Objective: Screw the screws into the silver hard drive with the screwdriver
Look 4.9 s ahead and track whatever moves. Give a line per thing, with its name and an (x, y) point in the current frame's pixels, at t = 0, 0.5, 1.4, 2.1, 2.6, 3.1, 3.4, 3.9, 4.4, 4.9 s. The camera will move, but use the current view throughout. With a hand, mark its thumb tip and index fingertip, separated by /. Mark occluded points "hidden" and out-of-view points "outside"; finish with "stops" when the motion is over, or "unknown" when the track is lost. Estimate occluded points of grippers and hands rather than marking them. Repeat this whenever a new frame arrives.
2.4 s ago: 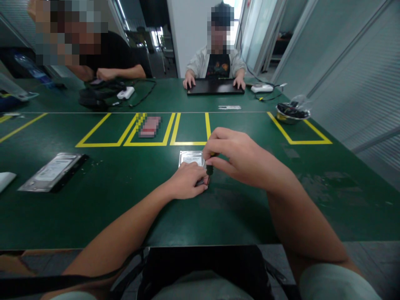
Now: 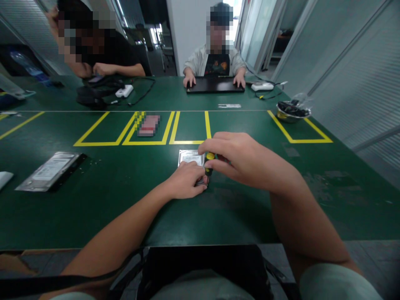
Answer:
right hand: (211, 160)/(204, 160) (212, 161)/(207, 165) (209, 160)/(207, 161) (208, 160)/(207, 162) (215, 164)/(206, 169) (209, 164)/(208, 169) (216, 163)/(208, 169) (213, 165)/(209, 172) (211, 161)/(209, 164) (209, 163)/(212, 161)

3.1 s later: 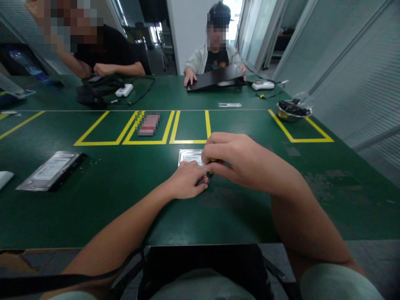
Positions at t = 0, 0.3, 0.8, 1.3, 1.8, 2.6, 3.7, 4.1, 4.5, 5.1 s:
right hand: (210, 164)/(209, 169) (217, 163)/(208, 169) (214, 165)/(209, 172) (212, 160)/(210, 163) (210, 162)/(213, 161) (213, 161)/(207, 162) (217, 165)/(206, 165) (218, 162)/(205, 166) (218, 160)/(205, 166) (218, 161)/(207, 163)

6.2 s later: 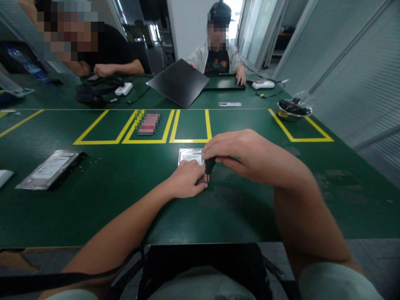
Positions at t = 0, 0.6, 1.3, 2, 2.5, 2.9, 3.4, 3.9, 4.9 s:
black and yellow screwdriver: (209, 168) (210, 167) (210, 169) (209, 170) (210, 169) (212, 170) (209, 169) (209, 169) (221, 162)
right hand: (217, 158)/(206, 165) (205, 162)/(211, 159) (213, 161)/(216, 158) (209, 161)/(209, 166) (217, 159)/(211, 161) (217, 161)/(215, 166) (207, 164)/(209, 161) (213, 165)/(203, 161) (229, 162)/(224, 156)

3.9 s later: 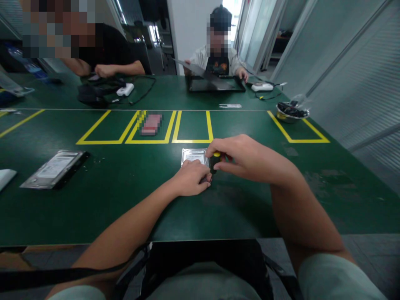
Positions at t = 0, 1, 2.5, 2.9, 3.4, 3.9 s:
black and yellow screwdriver: (213, 167) (226, 161) (259, 166) stops
left hand: (209, 184)/(208, 182) (208, 185)/(208, 180) (203, 184)/(207, 180) (204, 184)/(207, 179) (221, 187)/(211, 174) (213, 179)/(209, 168)
right hand: (218, 164)/(209, 160) (234, 161)/(228, 156) (229, 171)/(231, 169) (217, 173)/(217, 175) (220, 171)/(218, 174) (221, 169)/(220, 171)

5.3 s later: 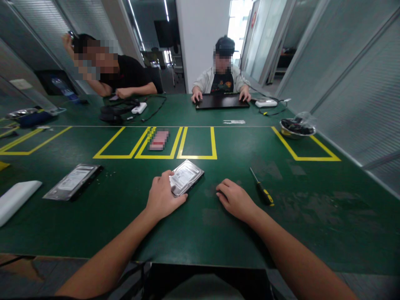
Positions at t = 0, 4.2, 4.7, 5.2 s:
silver hard drive: (184, 178) hidden (81, 175) (83, 172)

